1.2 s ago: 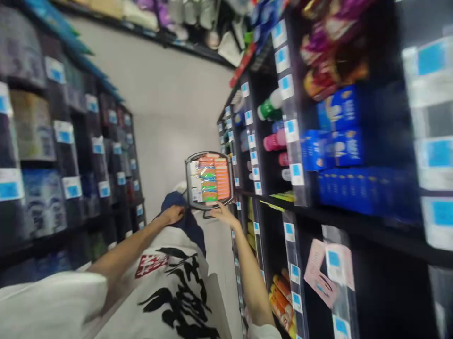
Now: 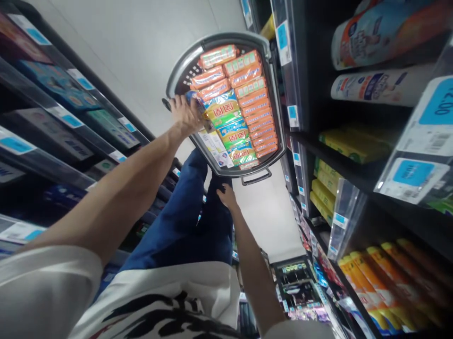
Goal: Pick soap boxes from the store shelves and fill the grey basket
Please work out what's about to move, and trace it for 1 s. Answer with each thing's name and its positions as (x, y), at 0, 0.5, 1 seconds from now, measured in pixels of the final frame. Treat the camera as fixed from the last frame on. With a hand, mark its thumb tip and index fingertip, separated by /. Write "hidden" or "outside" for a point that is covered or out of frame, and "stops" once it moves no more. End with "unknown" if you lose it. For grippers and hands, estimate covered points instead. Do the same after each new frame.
white and yellow soap box: (199, 115) (207, 163) (221, 244)
right hand: (218, 190)/(222, 184) (215, 189)/(217, 184) (233, 233)/(239, 222)

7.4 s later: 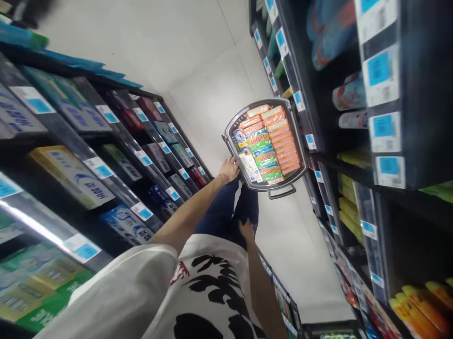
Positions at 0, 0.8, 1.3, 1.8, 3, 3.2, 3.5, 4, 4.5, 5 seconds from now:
white and yellow soap box: (248, 162) (248, 163) (250, 163) (250, 163) (307, 279) (303, 312) outside outside outside hidden
left hand: (238, 170)/(240, 163) (244, 164)/(247, 153) (246, 169)/(247, 154) (249, 171)/(247, 155) (313, 276)/(319, 280) (317, 312)/(304, 295) outside/(320, 333) outside outside unknown
right hand: (241, 221)/(249, 219) (238, 219)/(249, 216) (241, 218)/(251, 215) (240, 218)/(251, 216) (304, 291)/(309, 264) (311, 331)/(315, 294) outside outside unknown

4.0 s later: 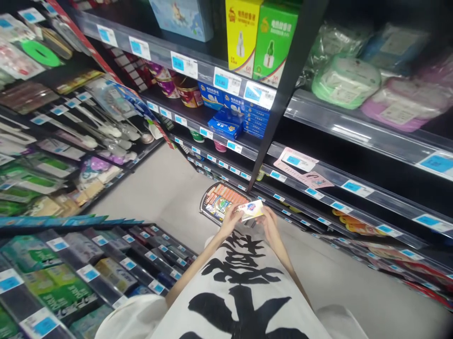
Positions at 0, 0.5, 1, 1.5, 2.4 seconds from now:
white and yellow soap box: (251, 209) (249, 209) (234, 213) (238, 216) (241, 210)
left hand: (244, 211)/(243, 205) (248, 216)/(245, 200) (245, 223)/(243, 203) (242, 219)/(245, 203) (246, 214)/(243, 201)
right hand: (261, 208)/(260, 208) (254, 210)/(258, 208) (249, 225)/(244, 222) (244, 222)/(247, 210) (250, 210)/(245, 217)

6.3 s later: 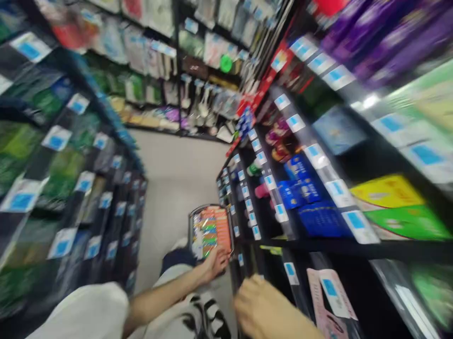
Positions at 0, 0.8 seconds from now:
left hand: (222, 256)/(222, 259) (169, 261)/(170, 260)
right hand: (228, 337)/(231, 332) (182, 268)/(189, 257)

